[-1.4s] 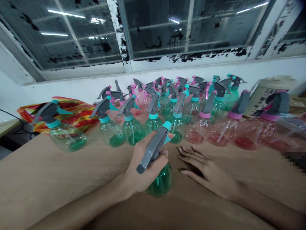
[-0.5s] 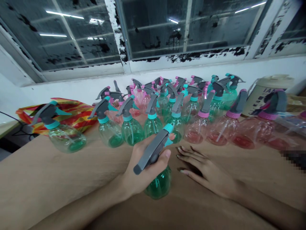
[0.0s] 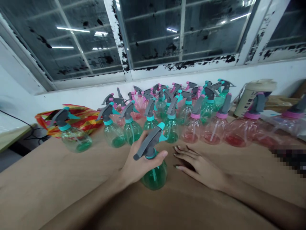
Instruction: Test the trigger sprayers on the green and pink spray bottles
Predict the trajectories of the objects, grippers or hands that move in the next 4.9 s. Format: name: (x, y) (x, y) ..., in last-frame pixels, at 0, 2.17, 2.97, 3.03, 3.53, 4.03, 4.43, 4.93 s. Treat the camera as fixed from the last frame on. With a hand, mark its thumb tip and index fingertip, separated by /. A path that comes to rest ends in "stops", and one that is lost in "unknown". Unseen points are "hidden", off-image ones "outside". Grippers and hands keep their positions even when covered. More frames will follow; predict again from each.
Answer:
green spray bottle with grey and teal trigger: (153, 164) (92, 133) stops
green spray bottle with grey and teal trigger: (112, 130) (112, 130) (108, 145) (107, 149) (143, 182) (150, 181) (152, 172) (152, 174)
left hand: (164, 152)/(160, 137) (95, 143)/(93, 136) (109, 143)/(102, 136) (108, 148)/(101, 142) (148, 190)/(140, 155) (163, 169)/(169, 151) (162, 163)/(176, 147) (159, 165)/(169, 157)

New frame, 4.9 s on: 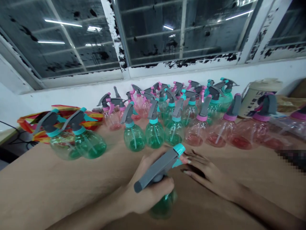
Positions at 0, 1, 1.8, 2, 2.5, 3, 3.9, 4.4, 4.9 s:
green spray bottle with grey and teal trigger: (161, 189) (162, 192) (162, 192) (163, 192) (163, 192) (163, 191) (162, 191) (163, 189) (119, 173)
left hand: (169, 179)/(180, 168) (170, 180)/(180, 176) (171, 179)/(178, 178) (171, 178)/(183, 171) (173, 178)/(184, 172) unknown

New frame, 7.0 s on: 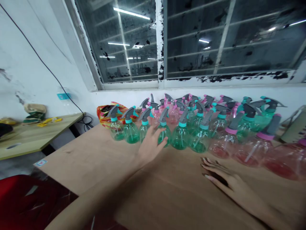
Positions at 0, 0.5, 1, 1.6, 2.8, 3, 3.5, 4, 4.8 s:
green spray bottle with grey and teal trigger: (164, 130) (163, 131) (165, 142) (167, 159) (181, 162) (181, 160) (182, 161) (181, 162) (182, 163)
left hand: (166, 137)/(166, 129) (174, 133)/(171, 124) unknown

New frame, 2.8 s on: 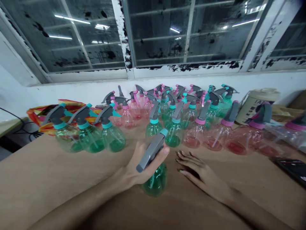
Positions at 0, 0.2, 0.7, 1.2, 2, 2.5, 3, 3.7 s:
green spray bottle with grey and teal trigger: (154, 169) (155, 167) (156, 167) (154, 170) (156, 171) (157, 172) (157, 174) (157, 176)
left hand: (167, 148)/(166, 154) (168, 149)/(169, 142) (168, 150)/(167, 141) (168, 152)/(167, 148) (168, 154)/(169, 146) (171, 157)/(172, 147) (170, 158)/(173, 146) (172, 158)/(173, 151)

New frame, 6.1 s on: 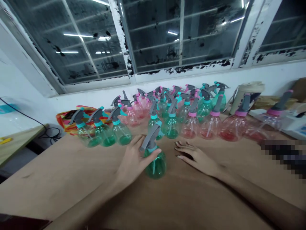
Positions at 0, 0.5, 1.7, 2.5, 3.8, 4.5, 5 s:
green spray bottle with grey and teal trigger: (154, 157) (137, 132) (137, 127) stops
green spray bottle with grey and teal trigger: (154, 122) (154, 122) (153, 125) (155, 179) (163, 153) stops
left hand: (158, 149)/(154, 144) (140, 126)/(134, 123) (124, 152)/(122, 139) (170, 159)/(162, 135) (170, 140)/(173, 141) (171, 142)/(176, 132) (171, 141)/(174, 141)
right hand: (180, 158)/(175, 150) (181, 159)/(175, 150) (147, 125)/(158, 119) (149, 191)/(169, 170) (185, 164)/(179, 149) stops

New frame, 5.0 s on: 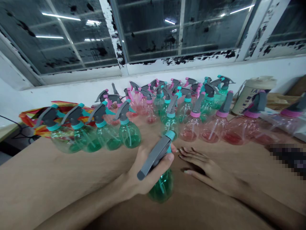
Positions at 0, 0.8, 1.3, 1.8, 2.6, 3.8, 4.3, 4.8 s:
left hand: (171, 155)/(175, 152) (172, 155)/(176, 142) (171, 153)/(173, 158) (170, 156)/(175, 142) (170, 154)/(174, 148) (169, 155)/(174, 151) (170, 155)/(175, 145) (169, 156)/(175, 145)

